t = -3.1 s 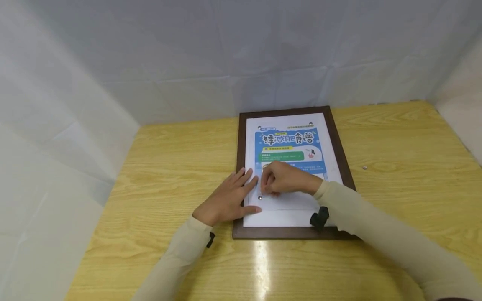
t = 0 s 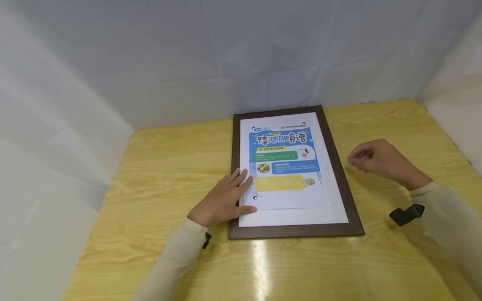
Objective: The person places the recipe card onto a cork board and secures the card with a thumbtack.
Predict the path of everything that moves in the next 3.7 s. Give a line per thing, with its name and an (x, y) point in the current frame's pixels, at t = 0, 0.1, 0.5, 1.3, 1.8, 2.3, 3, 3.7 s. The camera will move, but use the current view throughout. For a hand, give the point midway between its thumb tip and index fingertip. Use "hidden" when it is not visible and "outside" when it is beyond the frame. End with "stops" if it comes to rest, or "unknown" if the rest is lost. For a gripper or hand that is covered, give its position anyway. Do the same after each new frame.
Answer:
small silver thumbtack: (349, 161) (348, 161) (344, 168) (326, 174) (323, 179) (318, 182) (317, 190) (315, 194)
right hand: (338, 160) (337, 161) (333, 166) (318, 175) (313, 180) (310, 183) (308, 189) (307, 192)

